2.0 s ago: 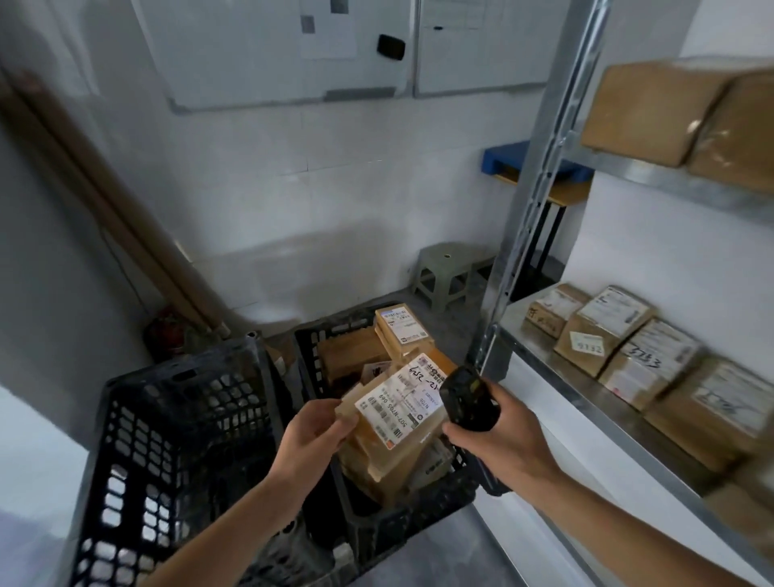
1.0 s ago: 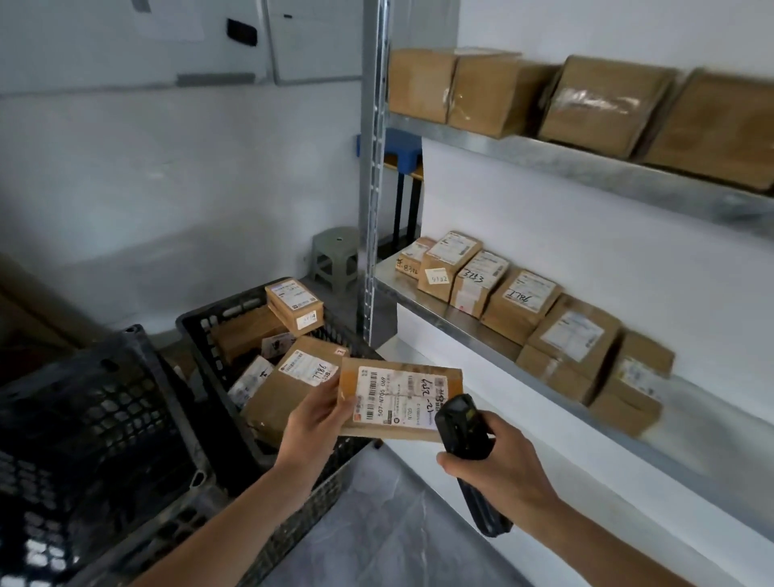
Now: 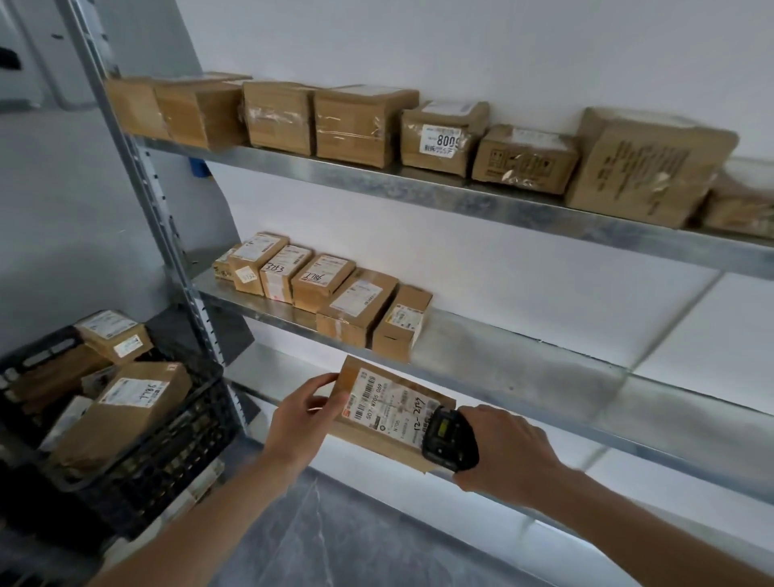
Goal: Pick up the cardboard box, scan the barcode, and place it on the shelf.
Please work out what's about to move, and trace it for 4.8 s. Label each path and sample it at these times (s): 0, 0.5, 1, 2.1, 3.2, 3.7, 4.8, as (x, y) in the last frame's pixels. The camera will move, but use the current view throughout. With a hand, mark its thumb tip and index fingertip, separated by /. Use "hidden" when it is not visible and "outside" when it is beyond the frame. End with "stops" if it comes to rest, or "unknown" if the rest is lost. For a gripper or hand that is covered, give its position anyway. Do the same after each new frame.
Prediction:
black handheld barcode scanner: (451, 441) (492, 448) (515, 455) (485, 395) (457, 354) (463, 334) (137, 349)
small cardboard box with orange tape: (389, 411) (428, 420) (439, 405) (468, 345) (447, 316) (444, 308) hidden
left hand: (348, 391)/(346, 381) (388, 394)/(386, 379) (395, 389)/(379, 365) (464, 377)/(439, 366) (435, 330)/(423, 322) (422, 315)/(407, 306) (26, 379)/(8, 387)
right hand: (455, 472)/(456, 432) (499, 481)/(499, 440) (500, 481)/(508, 439) (467, 416)/(475, 363) (443, 369)/(451, 334) (452, 354)/(456, 313) (130, 372)/(136, 353)

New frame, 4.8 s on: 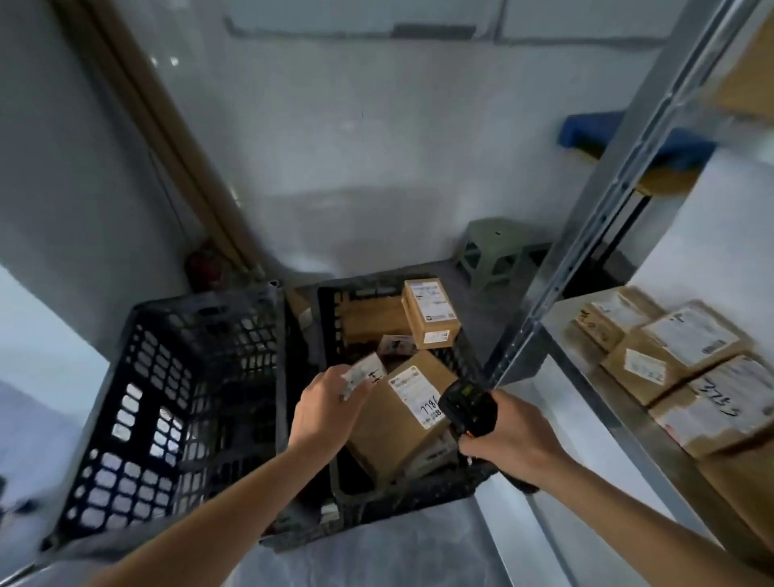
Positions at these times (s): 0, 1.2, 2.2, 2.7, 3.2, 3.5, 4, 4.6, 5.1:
black handheld barcode scanner: (474, 415) (440, 379) (457, 381) (470, 341) (495, 312) (534, 280) (713, 249) outside outside
large flat cardboard box marked 7786: (399, 414) (392, 422) (403, 415) (404, 388) (401, 358) (413, 336) (496, 351) (594, 454) (651, 555)
left hand: (368, 378)/(349, 365) (379, 412)/(355, 402) (379, 416)/(356, 399) (372, 401)/(343, 390) (355, 370)/(307, 355) (355, 363)/(319, 353) (427, 389)/(388, 359) (575, 548)/(480, 416) outside/(518, 489)
right hand: (456, 448)/(468, 414) (437, 402)/(448, 392) (447, 403)/(457, 391) (454, 360)/(471, 345) (459, 325)/(487, 304) (484, 297)/(516, 269) (635, 289)/(676, 259) outside outside

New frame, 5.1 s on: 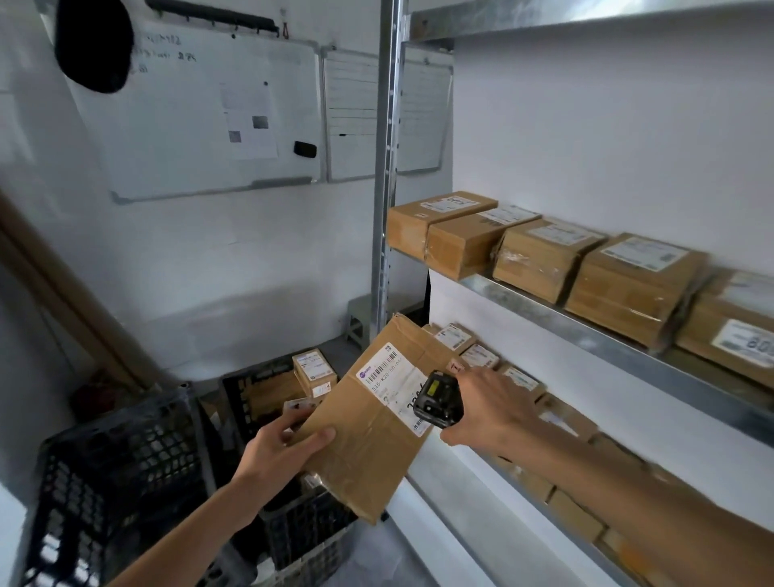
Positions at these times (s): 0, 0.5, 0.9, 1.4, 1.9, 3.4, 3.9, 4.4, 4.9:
black handheld barcode scanner: (439, 402) (469, 448) (510, 487) outside outside outside outside (405, 490) (321, 416)
large flat cardboard box marked 7786: (375, 415) (388, 446) (426, 474) outside outside outside outside hidden hidden
left hand: (336, 428)/(321, 405) (341, 459)/(328, 433) (376, 487)/(361, 453) outside/(594, 573) outside outside (679, 574)/(646, 534) (337, 474)/(329, 456) (268, 410)/(261, 404)
right hand: (444, 431)/(455, 396) (476, 488)/(496, 445) (501, 542)/(526, 478) outside outside outside outside (391, 519)/(403, 488) (308, 437)/(318, 418)

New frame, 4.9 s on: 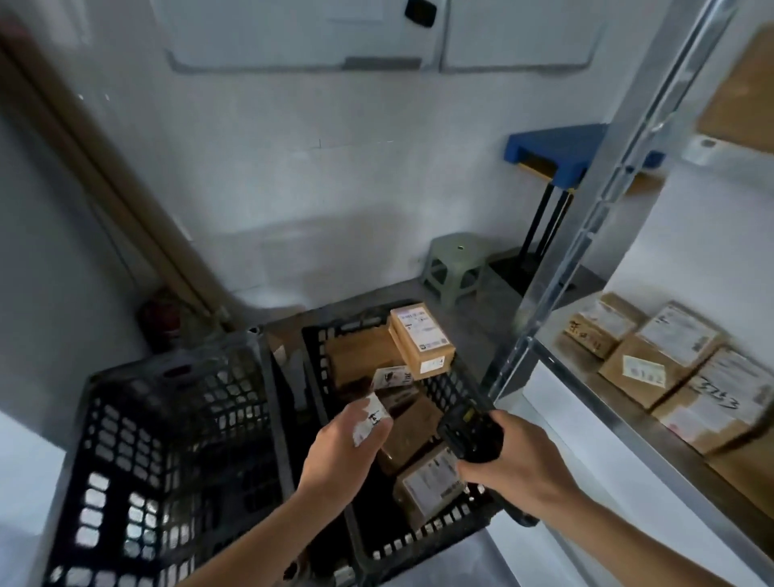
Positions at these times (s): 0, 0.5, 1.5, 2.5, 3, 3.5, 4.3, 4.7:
black handheld barcode scanner: (475, 441) (465, 327) (448, 338) (448, 376) (496, 450) (582, 583) outside hidden
small cardboard box with white and blue label: (421, 339) (421, 339) (417, 341) (395, 353) (423, 409) (470, 504) outside outside
left hand: (389, 416)/(370, 393) (406, 333)/(407, 342) (414, 343)/(407, 342) (407, 394)/(353, 319) (402, 403)/(371, 376) (433, 494)/(411, 480) outside outside
right hand: (455, 476)/(467, 440) (452, 347)/(462, 334) (434, 346)/(437, 335) (424, 385)/(433, 366) (459, 442)/(471, 425) (536, 560)/(551, 537) outside unknown

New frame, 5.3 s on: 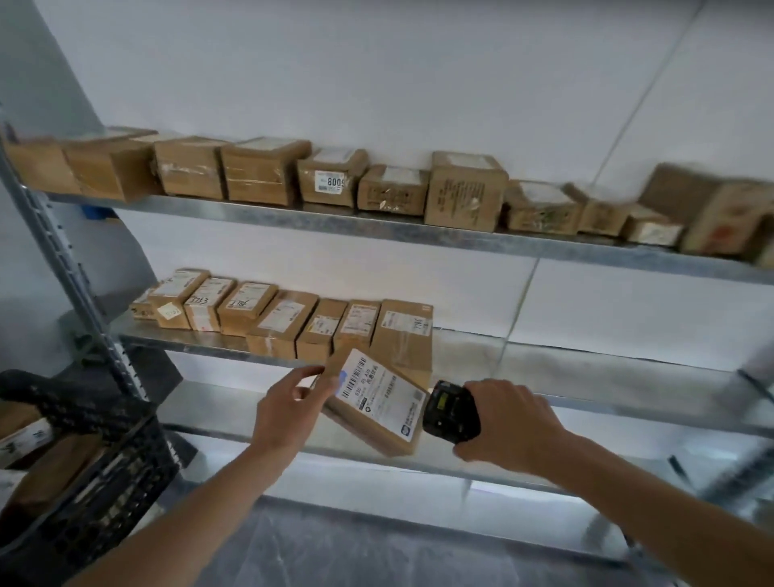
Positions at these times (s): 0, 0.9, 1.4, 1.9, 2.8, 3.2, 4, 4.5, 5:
black handheld barcode scanner: (452, 414) (532, 389) (539, 410) (554, 388) (507, 360) (493, 365) (478, 347) (490, 331) (424, 259)
small cardboard box with white and blue label: (375, 401) (436, 364) (468, 372) (497, 380) (483, 345) (472, 350) (459, 336) stops
left hand: (337, 366)/(333, 374) (401, 329)/(404, 337) (439, 346)/(426, 349) (483, 388)/(470, 350) (486, 354)/(470, 345) (468, 360)/(469, 357) (454, 344)/(449, 342) (474, 320)/(458, 321) (373, 244)/(351, 243)
right hand: (457, 448)/(463, 408) (539, 423)/(543, 382) (525, 440)/(534, 411) (541, 414)/(542, 393) (495, 375)/(498, 346) (483, 377)/(483, 349) (471, 359)/(470, 335) (488, 347)/(484, 325) (419, 279)/(417, 258)

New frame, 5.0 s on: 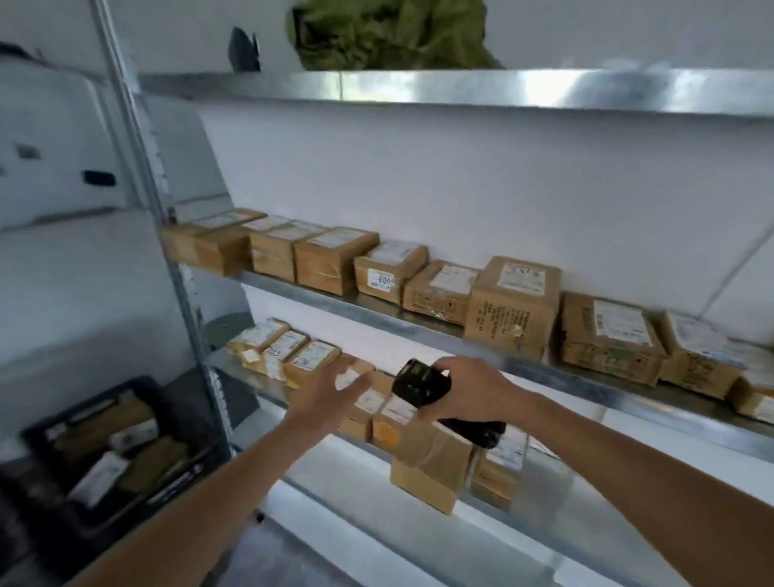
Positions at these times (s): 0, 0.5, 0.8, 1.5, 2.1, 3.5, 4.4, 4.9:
black handheld barcode scanner: (429, 390) outside outside outside (83, 350) (122, 393) (96, 319) (120, 295)
printed cardboard box with red-marked label: (106, 427) (106, 427) (106, 427) (106, 427) (106, 427) (90, 420) (48, 341) (59, 313)
left hand: (373, 370)/(362, 358) outside outside outside (17, 364)/(12, 380) (62, 423)/(43, 429) outside outside
right hand: (415, 415)/(426, 385) outside outside outside/(2, 299) (68, 365)/(85, 358) (110, 403)/(120, 398) (72, 308)/(88, 314) (85, 278)/(109, 290)

